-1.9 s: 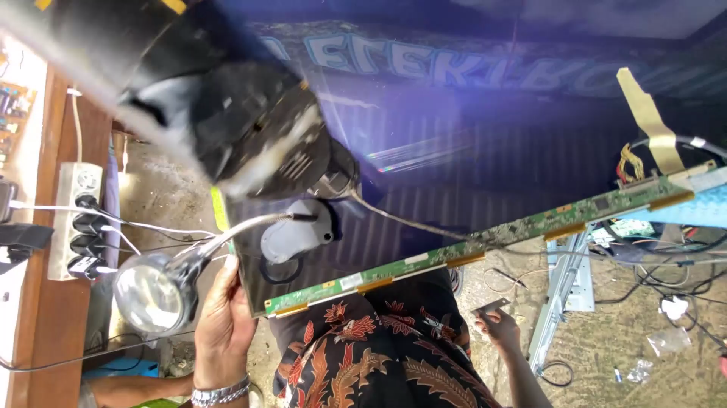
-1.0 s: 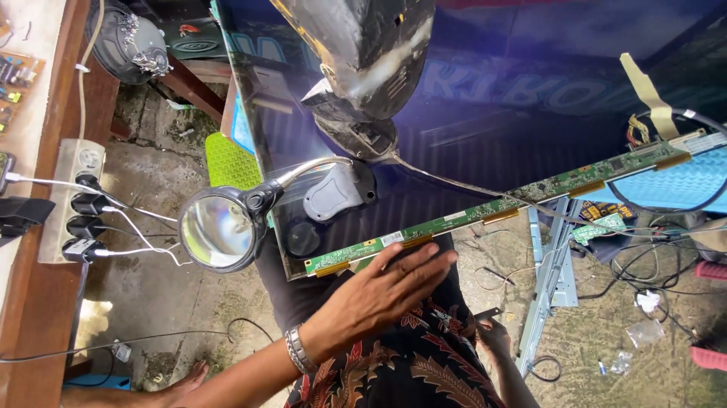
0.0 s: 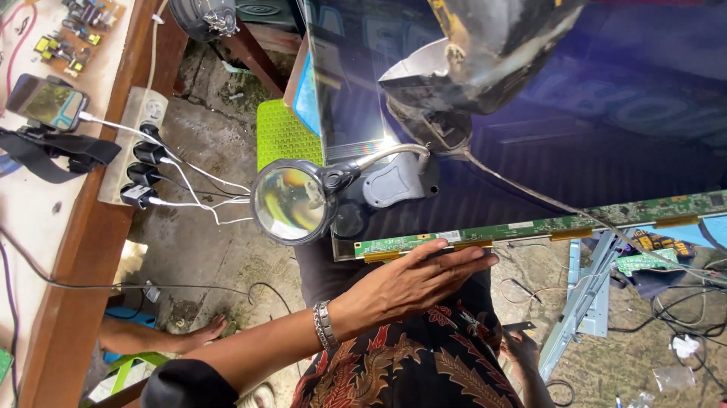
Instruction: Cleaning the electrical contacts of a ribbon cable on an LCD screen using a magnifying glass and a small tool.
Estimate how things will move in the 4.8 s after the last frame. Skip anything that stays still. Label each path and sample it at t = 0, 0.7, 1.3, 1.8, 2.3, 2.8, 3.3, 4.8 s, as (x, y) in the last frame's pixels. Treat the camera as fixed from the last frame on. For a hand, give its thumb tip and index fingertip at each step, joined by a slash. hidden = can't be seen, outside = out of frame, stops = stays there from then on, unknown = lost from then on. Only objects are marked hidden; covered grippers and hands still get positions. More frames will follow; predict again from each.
thin metal blade: (518, 326) (516, 327) (516, 327) (515, 323) (512, 323) (583, 330) (385, 237) hidden
left hand: (440, 281)/(484, 264) (400, 280)/(424, 269) (385, 261)/(362, 217) (387, 263)/(373, 235) (386, 260)/(372, 230) (306, 219)/(308, 198) (309, 208)/(319, 194) (329, 208)/(333, 204)
right hand: (499, 324)/(507, 331) (497, 324)/(506, 331) (495, 318)/(499, 333) (493, 330)/(498, 330) (493, 327)/(498, 330) (571, 320)/(566, 324) (363, 230)/(365, 230) unknown

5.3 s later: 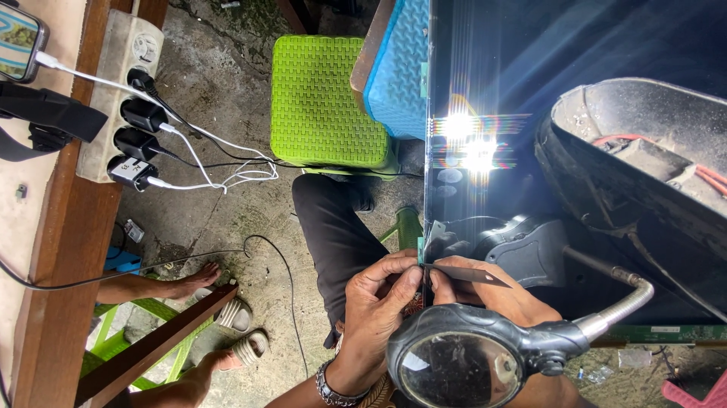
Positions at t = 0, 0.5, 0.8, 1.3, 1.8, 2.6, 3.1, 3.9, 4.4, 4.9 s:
thin metal blade: hidden (464, 272) (478, 286) (544, 316) (549, 362) (548, 360) (542, 343) (474, 289) (467, 281) (467, 281)
black power plug with cord: (140, 80) (140, 80) (140, 80) (133, 80) hidden hidden (338, 113) hidden hidden hidden
left hand: (418, 274)/(420, 264) (417, 272)/(422, 262) (411, 275)/(420, 262) (146, 141)/(158, 117) (156, 77)/(159, 83) (276, 87)/(294, 79) (345, 121)/(349, 113) (406, 269)/(410, 252) (408, 270)/(409, 252) (412, 274)/(416, 256)

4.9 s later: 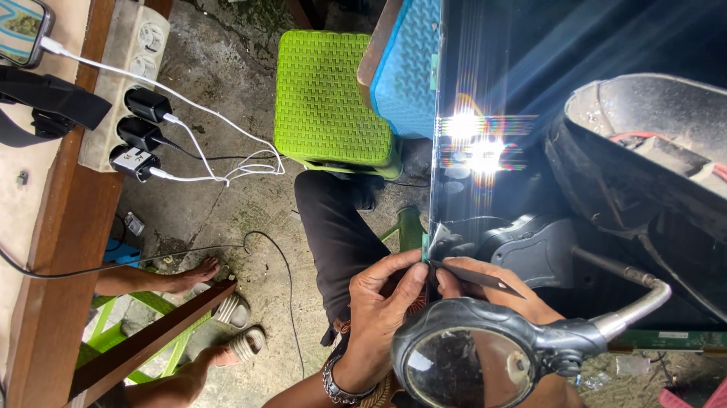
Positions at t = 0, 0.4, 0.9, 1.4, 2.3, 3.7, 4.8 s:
gooseneck magnifying glass: (502, 354) (502, 354) (502, 354) (502, 354) (502, 354) (502, 352) (481, 318)
thin metal blade: (479, 279) (480, 277) (480, 276) (477, 274) (490, 278) hidden (563, 292)
left hand: (424, 270)/(428, 252) (425, 273)/(426, 254) (424, 270)/(429, 254) (422, 268)/(428, 255) (424, 271)/(426, 254) outside/(408, 296) (461, 387)/(412, 270)
right hand: (467, 297)/(451, 265) (443, 291)/(440, 269) (439, 282)/(438, 269) (441, 280)/(440, 263) (440, 273)/(439, 256) (493, 326)/(514, 306) (498, 287)/(513, 280)

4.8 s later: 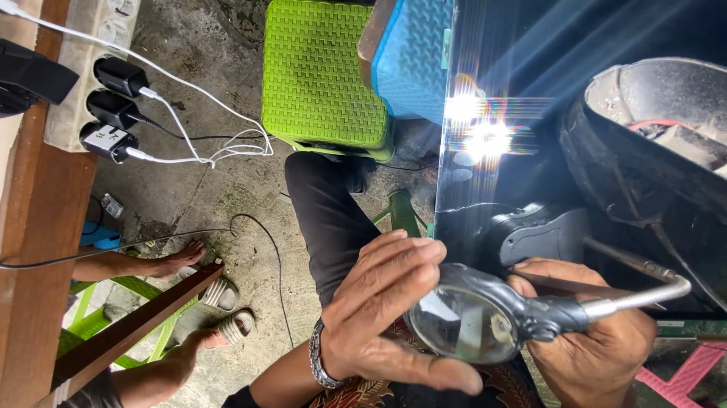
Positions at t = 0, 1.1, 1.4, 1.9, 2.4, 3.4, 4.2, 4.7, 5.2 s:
thin metal blade: (579, 289) (514, 283) (499, 282) (495, 277) (496, 271) stops
left hand: (479, 392)/(429, 270) (431, 263)/(429, 240) (431, 261)/(432, 243) stops
right hand: (511, 282)/(525, 275) (527, 295)/(475, 266) (521, 287)/(471, 255) (531, 283)/(468, 254) (479, 299)/(464, 274) (462, 297)/(459, 265) (459, 293)/(454, 265) (468, 295)/(460, 266) (463, 294)/(455, 260)

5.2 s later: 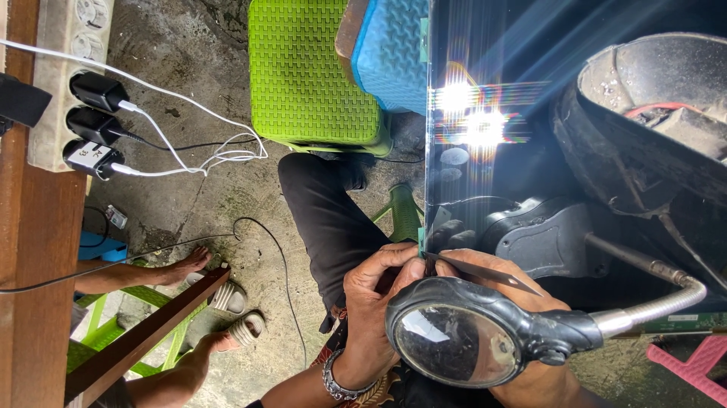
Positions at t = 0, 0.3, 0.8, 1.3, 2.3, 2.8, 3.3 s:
left hand: (420, 265)/(425, 249) (421, 265)/(426, 252) (420, 266)/(425, 250) (419, 265)/(424, 251) (419, 264)/(423, 250) (421, 262)/(422, 249) (408, 268)/(409, 246)
right hand: (459, 301)/(449, 263) (468, 300)/(456, 264) (471, 297)/(455, 262) (468, 298)/(455, 261) (443, 274)/(444, 262) unknown

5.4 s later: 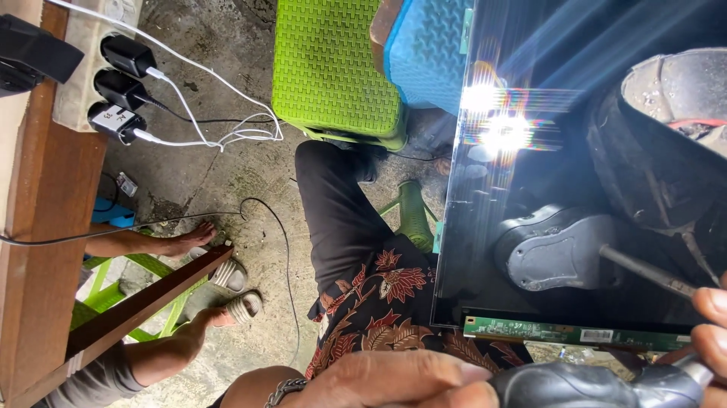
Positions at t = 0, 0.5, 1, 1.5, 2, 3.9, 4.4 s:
thin metal blade: hidden hidden hidden hidden (542, 306) hidden (513, 278)

